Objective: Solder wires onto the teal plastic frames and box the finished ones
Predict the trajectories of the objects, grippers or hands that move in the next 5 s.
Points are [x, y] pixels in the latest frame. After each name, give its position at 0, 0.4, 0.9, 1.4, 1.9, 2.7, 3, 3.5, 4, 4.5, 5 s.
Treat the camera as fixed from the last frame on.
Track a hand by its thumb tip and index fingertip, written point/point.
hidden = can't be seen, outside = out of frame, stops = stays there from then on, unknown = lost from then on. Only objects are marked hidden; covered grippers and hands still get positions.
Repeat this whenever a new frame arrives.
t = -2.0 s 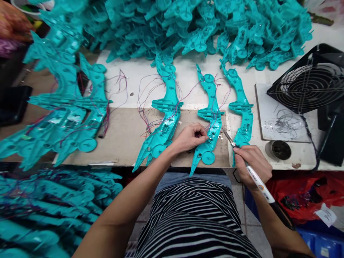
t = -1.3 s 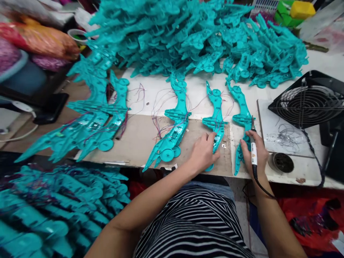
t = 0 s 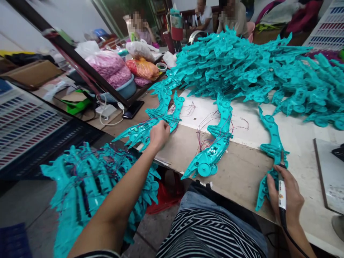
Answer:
white-handled soldering iron: [282, 192] [282, 192] [282, 198] [335, 179] outside [296, 191] [328, 210] [335, 242] [324, 238] [323, 240] [322, 240]
red and blue wires with small circuit board: hidden [172, 109] [195, 15] [278, 129] [274, 150] [281, 159] [281, 160] [287, 162] stops
left hand: [168, 126]/[169, 127] [172, 110]/[170, 111] outside [308, 147]/[294, 149] [287, 174]/[273, 171] [263, 175]/[265, 177] [266, 170]/[264, 171] [269, 171]/[268, 171] stops
right hand: [267, 175]/[275, 164] [268, 175]/[274, 165] [270, 179]/[271, 169] [293, 154]/[308, 142] [307, 146]/[314, 136] [270, 173]/[280, 166] [316, 191]/[307, 176] [303, 206]/[300, 200] [295, 204]/[291, 196] [292, 204]/[290, 197] [292, 205]/[289, 197]

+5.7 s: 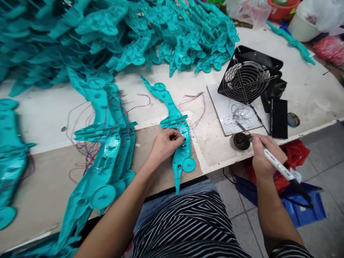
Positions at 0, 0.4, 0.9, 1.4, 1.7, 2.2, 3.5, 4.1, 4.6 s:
white-handled soldering iron: [273, 159] [272, 151] [275, 148] [262, 160] [230, 178] [222, 181] [223, 181] [223, 174] [225, 167]
left hand: [182, 138]/[181, 140] [181, 134]/[180, 137] [163, 127]/[165, 123] [177, 140]/[178, 142] [179, 146]/[178, 148] [178, 147]/[176, 150] stops
right hand: [252, 139]/[247, 136] [254, 133]/[248, 133] [257, 132]/[252, 130] [243, 143]/[237, 141] [210, 162]/[202, 162] [202, 165]/[194, 164] [204, 163]/[195, 164] [207, 164]/[201, 155] [214, 158]/[208, 146]

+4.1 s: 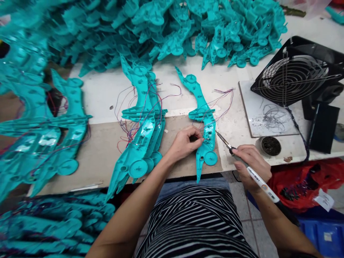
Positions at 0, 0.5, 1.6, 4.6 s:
white-handled soldering iron: [254, 174] [254, 167] [263, 166] hidden
teal plastic frame: [203, 115] [203, 115] [186, 110] [72, 130]
stack of wired teal frames: [157, 118] [157, 118] [157, 118] [101, 122]
red and blue wires with small circuit board: [226, 110] [226, 110] [205, 104] [107, 106]
left hand: [203, 140]/[201, 141] [202, 139]/[200, 141] [183, 151]/[177, 123] [97, 145]/[103, 149]
right hand: [235, 161]/[231, 150] [242, 156]/[237, 143] [250, 147]/[257, 136] [67, 153]/[96, 139]

